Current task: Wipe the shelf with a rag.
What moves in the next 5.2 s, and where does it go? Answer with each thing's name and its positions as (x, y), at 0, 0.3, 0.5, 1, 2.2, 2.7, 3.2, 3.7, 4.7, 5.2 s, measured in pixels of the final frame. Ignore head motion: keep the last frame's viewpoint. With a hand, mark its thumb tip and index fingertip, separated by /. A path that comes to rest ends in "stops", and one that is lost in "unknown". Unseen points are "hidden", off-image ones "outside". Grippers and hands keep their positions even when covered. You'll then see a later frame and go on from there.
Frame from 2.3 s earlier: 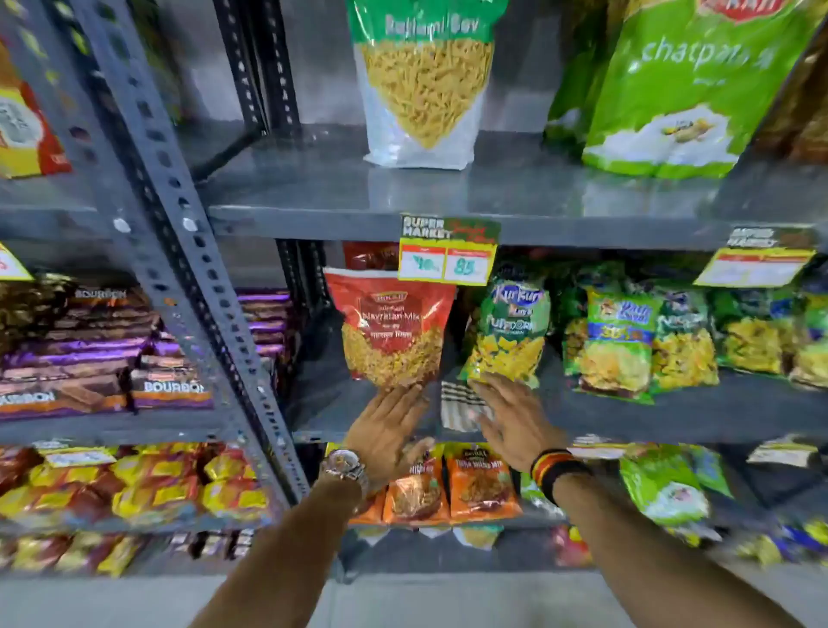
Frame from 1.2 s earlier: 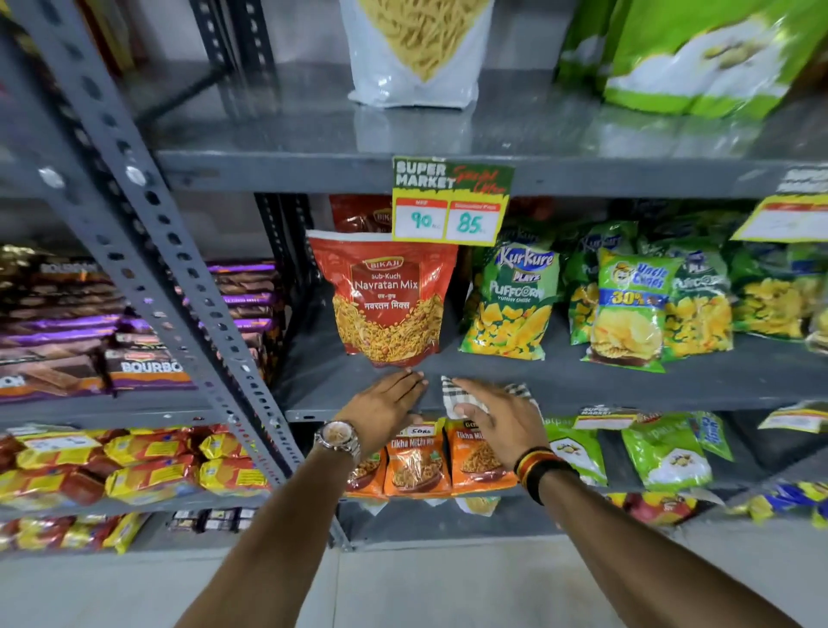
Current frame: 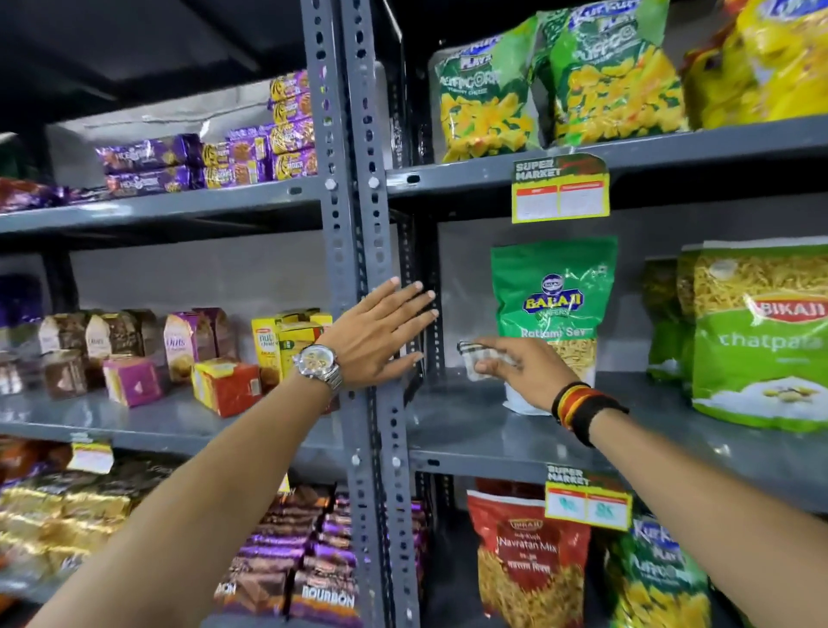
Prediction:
white checked rag: (483, 360) (439, 349) (434, 348) (434, 368) (419, 417) (433, 417) (454, 426) (439, 439) (508, 449) (445, 382)
left hand: (420, 349)/(429, 306) (412, 340)/(427, 302) (414, 341)/(427, 302) (414, 338)/(426, 300) (415, 341)/(426, 302) (417, 342)/(426, 304) (420, 360)/(428, 319) (421, 365)/(429, 323) stops
right hand: (476, 365)/(474, 340) (433, 355)/(432, 339) (434, 350)/(429, 337) (430, 373)/(434, 371) (417, 419)/(403, 416) (439, 423)/(420, 407) (459, 432)/(443, 415) (448, 444)/(426, 429) (514, 453)/(492, 436) (445, 388)/(434, 373)

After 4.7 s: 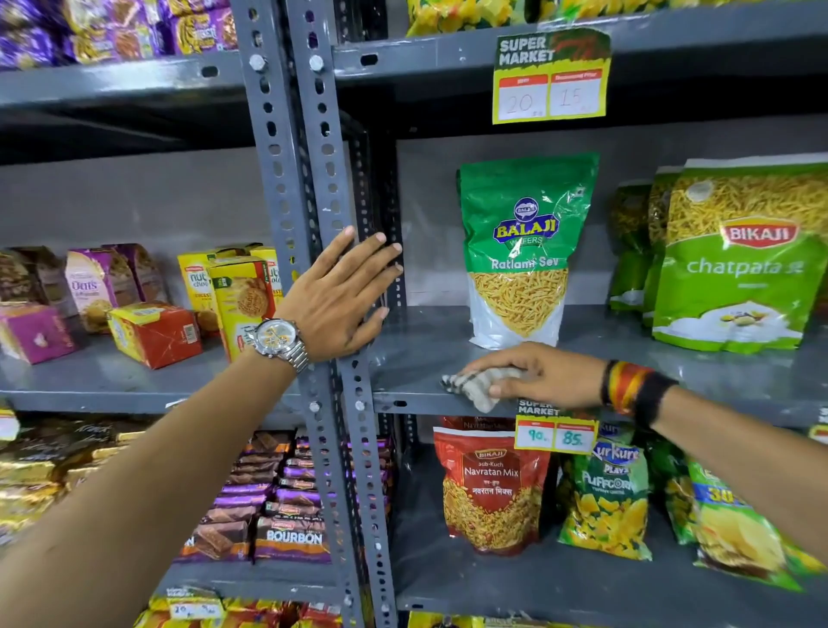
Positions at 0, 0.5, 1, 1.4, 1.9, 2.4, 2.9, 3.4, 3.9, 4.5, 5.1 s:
white checked rag: (481, 386) (411, 319) (432, 360) (453, 361) (520, 342) (582, 349) (575, 329) (526, 351) (542, 353) (580, 387) (669, 318)
left hand: (385, 301)/(392, 254) (385, 302)/(391, 254) (384, 302)/(391, 255) (382, 305)/(387, 259) (466, 389)/(459, 347) (482, 397)/(465, 357) (481, 398)/(465, 359) (482, 397)/(466, 360) (483, 396)/(466, 358) (483, 398)/(465, 361) (506, 401)/(490, 361)
right hand: (488, 390)/(464, 373) (411, 325)/(398, 310) (441, 363)/(422, 349) (456, 369)/(440, 352) (528, 348)/(507, 332) (585, 356)/(559, 340) (579, 334)/(556, 318) (532, 353)/(520, 337) (539, 360)/(528, 341) (584, 395)/(565, 380) (672, 326)/(654, 315)

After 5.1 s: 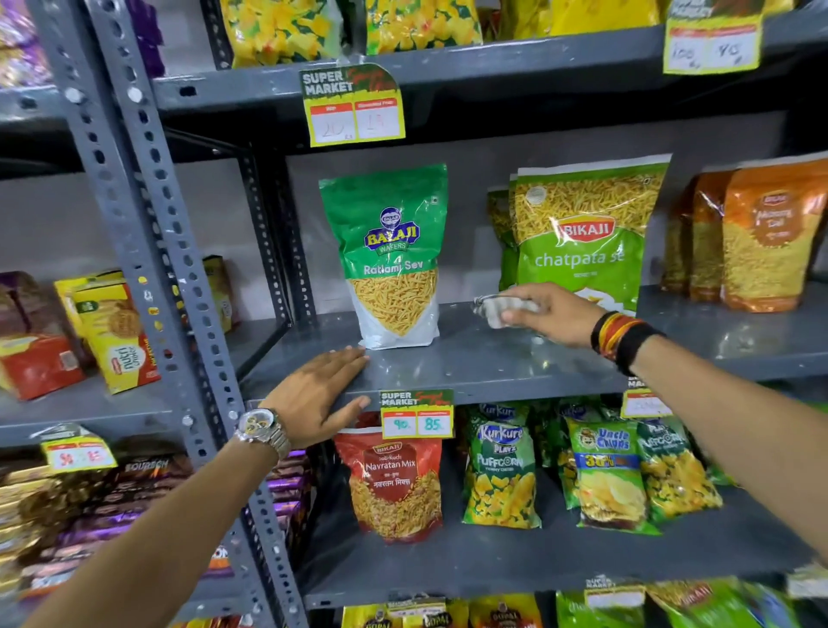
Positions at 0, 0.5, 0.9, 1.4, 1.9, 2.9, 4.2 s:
white checked rag: (503, 309) (466, 285) (452, 293) (456, 320) (466, 329) (497, 336) (558, 337)
left hand: (367, 397)/(364, 361) (430, 394)/(430, 353) (430, 395)/(430, 354) (432, 392)/(431, 353) (432, 395)/(432, 354) (433, 393)/(425, 353) (442, 394)/(424, 357)
right hand: (504, 316)/(495, 307) (465, 287)/(472, 278) (458, 297)/(453, 293) (459, 322)/(453, 310) (469, 331)/(460, 319) (501, 343)/(483, 331) (562, 341)/(546, 325)

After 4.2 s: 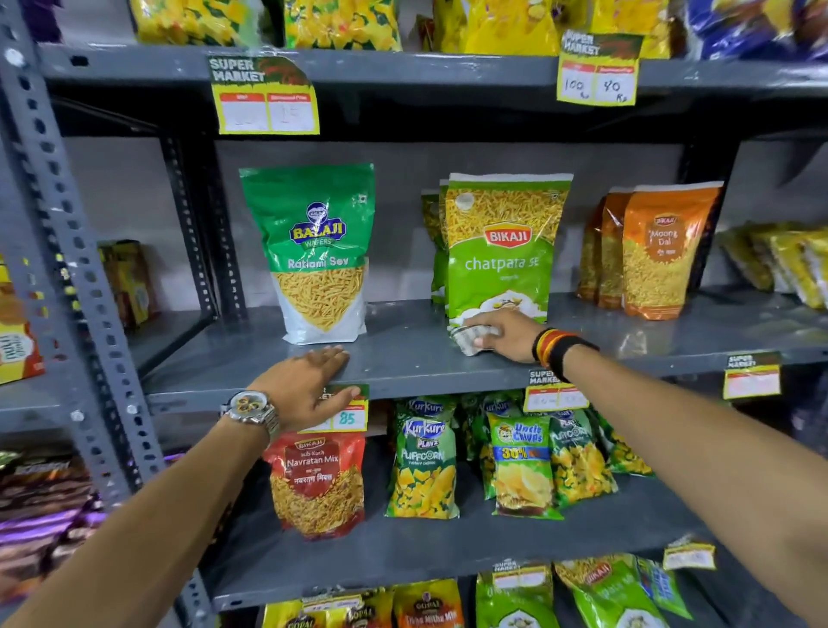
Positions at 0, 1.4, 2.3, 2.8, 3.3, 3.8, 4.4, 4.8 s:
white checked rag: (474, 337) (500, 338) (530, 330) (545, 325) (564, 323) (592, 318) (625, 298) (552, 288)
left hand: (356, 388)/(345, 352) (436, 380)/(414, 345) (462, 376)/(431, 339) (509, 375)/(473, 343) (506, 376)/(476, 344) (518, 376)/(477, 343) (597, 364)/(556, 334) (597, 367)/(566, 332)
right hand: (476, 340)/(463, 325) (502, 344)/(486, 330) (534, 331)/(513, 318) (549, 329)/(531, 318) (566, 331)/(549, 317) (592, 323)/(577, 312) (629, 303)/(613, 290) (555, 291)/(548, 285)

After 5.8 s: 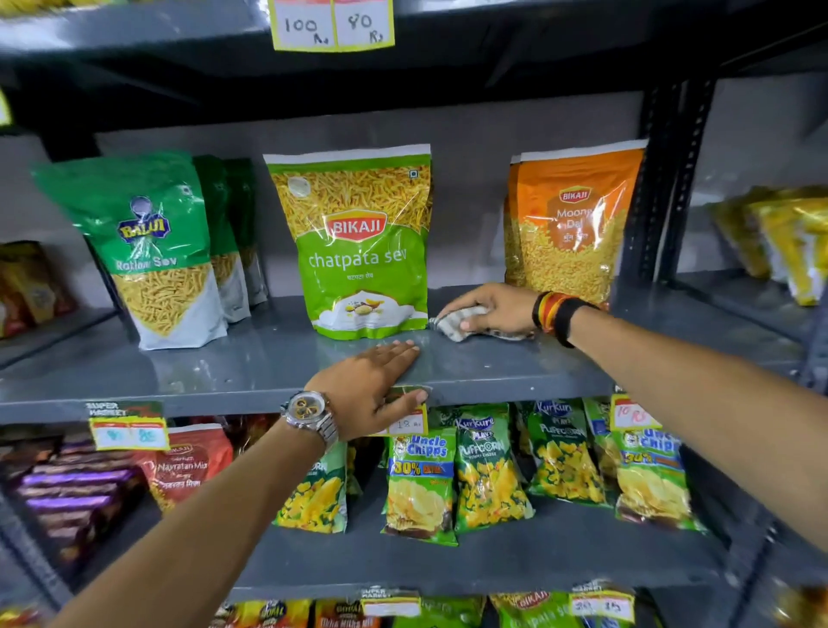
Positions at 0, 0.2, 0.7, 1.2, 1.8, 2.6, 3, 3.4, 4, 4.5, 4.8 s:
white checked rag: (462, 322) (467, 308) (441, 325) (468, 326) (441, 360) (534, 318) (570, 335) (565, 358) (588, 312) (610, 326) (591, 359)
left hand: (422, 391)/(415, 344) (420, 390)/(412, 340) (400, 390)/(389, 340) (398, 392)/(386, 343) (395, 395)/(381, 355) (498, 380)/(473, 333) (499, 380)/(476, 336) (496, 383)/(475, 337) (491, 383)/(472, 338) (498, 383)/(476, 337) (501, 383)/(477, 339)
right hand: (460, 326)/(442, 316) (465, 310)/(457, 299) (442, 329)/(428, 318) (465, 331)/(455, 318) (438, 366)/(431, 349) (535, 323)/(521, 309) (572, 342)/(546, 326) (570, 363)/(547, 346) (583, 318)/(572, 302) (608, 332)/(586, 317) (599, 364)/(570, 351)

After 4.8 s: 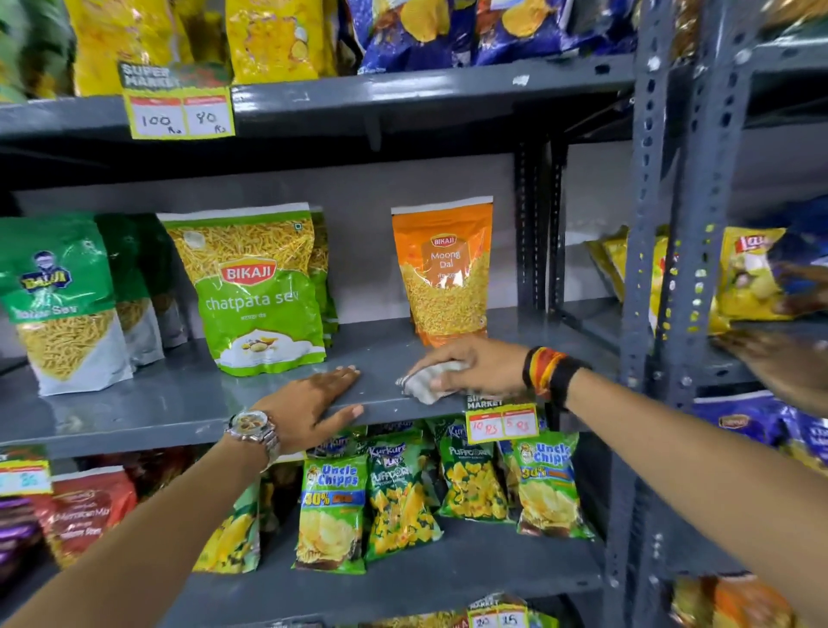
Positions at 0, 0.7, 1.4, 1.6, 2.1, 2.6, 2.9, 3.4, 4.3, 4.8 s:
white checked rag: (431, 381) (514, 364) (529, 301) (516, 310) (521, 342) (531, 349) (529, 340) (528, 302) (511, 339) (487, 357)
left hand: (359, 406)/(356, 369) (459, 391)/(442, 356) (475, 392)/(459, 349) (474, 390)/(460, 349) (474, 393)/(457, 354) (475, 394)/(457, 354) (473, 394)/(457, 354) (460, 398)/(448, 353) (457, 398)/(444, 357) (401, 407)/(392, 362)
right hand: (434, 384)/(416, 375) (516, 370)/(493, 359) (537, 303)/(539, 300) (516, 304)/(518, 313) (522, 347)/(511, 338) (533, 352)/(524, 349) (528, 345)/(516, 333) (536, 302)/(531, 300) (511, 345)/(501, 334) (485, 362)/(476, 353)

